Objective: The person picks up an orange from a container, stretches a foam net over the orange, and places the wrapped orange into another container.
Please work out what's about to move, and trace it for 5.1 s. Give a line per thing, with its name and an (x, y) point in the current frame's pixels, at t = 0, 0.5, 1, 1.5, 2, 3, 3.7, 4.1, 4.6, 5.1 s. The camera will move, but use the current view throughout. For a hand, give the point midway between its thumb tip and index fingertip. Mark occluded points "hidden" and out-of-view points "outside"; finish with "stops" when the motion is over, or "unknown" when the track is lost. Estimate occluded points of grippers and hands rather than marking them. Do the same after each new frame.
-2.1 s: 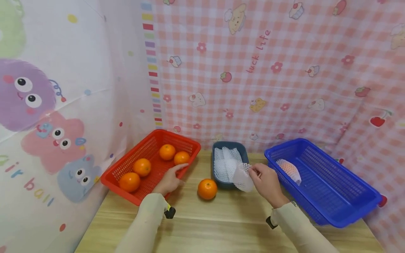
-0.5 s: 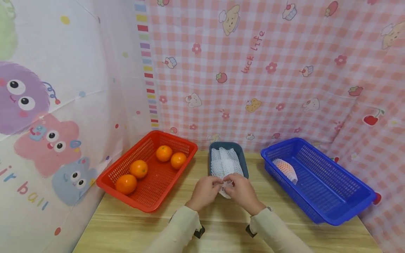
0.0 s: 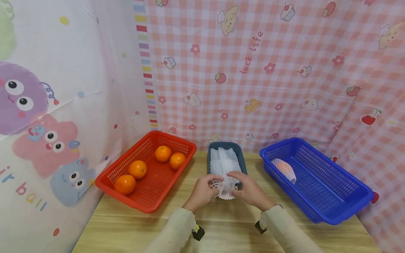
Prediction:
orange: (200, 188) (200, 188) (205, 189) (205, 187) (202, 185) (221, 187) (215, 190) (214, 189) (213, 184) (211, 182)
white foam net: (226, 188) (224, 190) (226, 193) (225, 195) (225, 197) (224, 200) (224, 195) (223, 194) (222, 191) (219, 191)
left hand: (219, 182) (220, 181) (206, 178) (205, 182) (203, 180) (217, 180) (212, 181) (211, 182) (211, 178) (209, 174)
right hand: (226, 180) (222, 183) (224, 187) (224, 189) (223, 191) (221, 183) (223, 183) (222, 182) (222, 179) (220, 182)

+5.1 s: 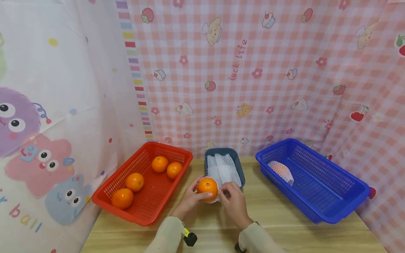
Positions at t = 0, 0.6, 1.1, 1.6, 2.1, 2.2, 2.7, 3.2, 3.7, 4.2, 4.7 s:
orange: (207, 189) (207, 192) (208, 193) (202, 190) (204, 189) (204, 189) (201, 186) (201, 185) (204, 188) (207, 196) (207, 199)
white foam net: (216, 197) (211, 201) (213, 199) (207, 185) (204, 181) (204, 179) (202, 181) (202, 182) (204, 189) (207, 197) (208, 199)
left hand: (206, 181) (207, 186) (205, 184) (202, 183) (202, 179) (201, 180) (200, 178) (199, 178) (198, 182) (204, 187) (204, 189)
right hand: (217, 188) (213, 183) (216, 184) (212, 188) (210, 180) (211, 181) (210, 186) (209, 188) (213, 186) (205, 193) (205, 196)

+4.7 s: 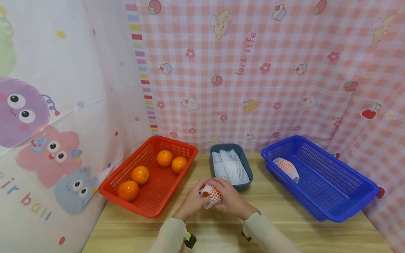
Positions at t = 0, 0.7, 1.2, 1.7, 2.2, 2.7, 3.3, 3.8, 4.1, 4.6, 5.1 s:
orange: (211, 194) (215, 195) (220, 191) (253, 166) (294, 160) (309, 173) (305, 181) (305, 180) (307, 182) (310, 185) (310, 185)
white foam net: (212, 195) (215, 195) (220, 191) (253, 166) (294, 160) (307, 173) (305, 179) (304, 179) (307, 181) (310, 184) (310, 184)
left hand: (209, 184) (183, 174) (181, 178) (182, 178) (182, 178) (182, 178) (182, 178) (182, 177) (182, 177) (182, 178) (180, 175)
right hand: (209, 191) (212, 190) (217, 187) (248, 165) (289, 158) (303, 171) (300, 177) (300, 171) (285, 167) (277, 172) (279, 174)

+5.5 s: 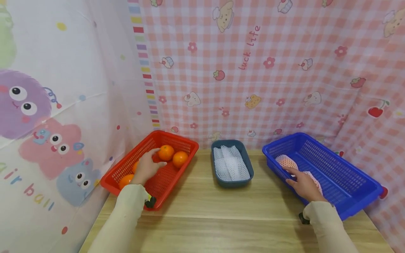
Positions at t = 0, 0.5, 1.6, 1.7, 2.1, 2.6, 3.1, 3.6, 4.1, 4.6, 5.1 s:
orange: (137, 167) (143, 170) (159, 163) (162, 160) (173, 153) (192, 160) (204, 171) (205, 183) stops
left hand: (164, 154) (152, 157) (164, 160) (166, 156) (176, 149) (194, 155) (206, 164) (206, 175) (206, 177) (204, 171) (193, 166)

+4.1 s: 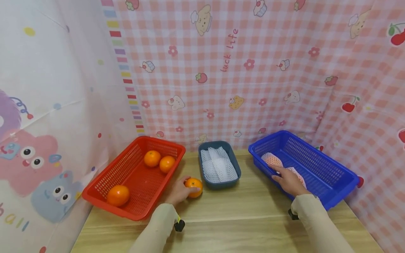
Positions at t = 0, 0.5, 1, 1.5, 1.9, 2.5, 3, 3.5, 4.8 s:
white foam net: hidden hidden hidden hidden hidden (217, 168) (220, 168) (222, 168) (205, 178)
left hand: (194, 180) (192, 174) (180, 170) (173, 174) (172, 174) (172, 174) (172, 174) (172, 174) (196, 168)
right hand: (266, 168) (265, 168) (265, 168) (265, 168) (258, 161) (220, 163) (221, 172) (226, 168) (212, 183)

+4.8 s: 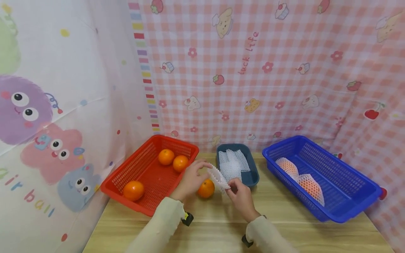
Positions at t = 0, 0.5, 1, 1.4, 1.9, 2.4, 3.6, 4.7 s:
orange: (206, 188) (206, 188) (206, 188) (206, 188) (206, 188) (206, 188) (207, 178) (223, 189)
white foam net: (218, 179) (213, 186) (216, 186) (217, 188) (218, 188) (219, 191) (226, 196) (225, 203)
left hand: (210, 168) (210, 169) (213, 174) (212, 178) (212, 179) (211, 175) (208, 174) (222, 183)
right hand: (225, 185) (220, 183) (212, 174) (221, 180) (216, 180) (218, 184) (225, 189) (224, 185)

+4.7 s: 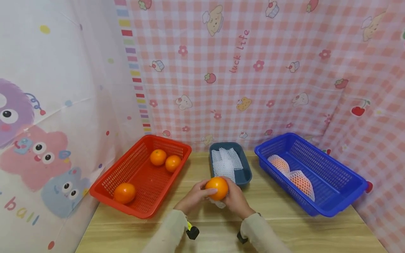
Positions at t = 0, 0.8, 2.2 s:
orange: (216, 188) (208, 188) (202, 182)
white foam net: (218, 202) (216, 186) (205, 180)
left hand: (215, 182) (207, 179) (204, 177)
right hand: (217, 184) (216, 182) (209, 187)

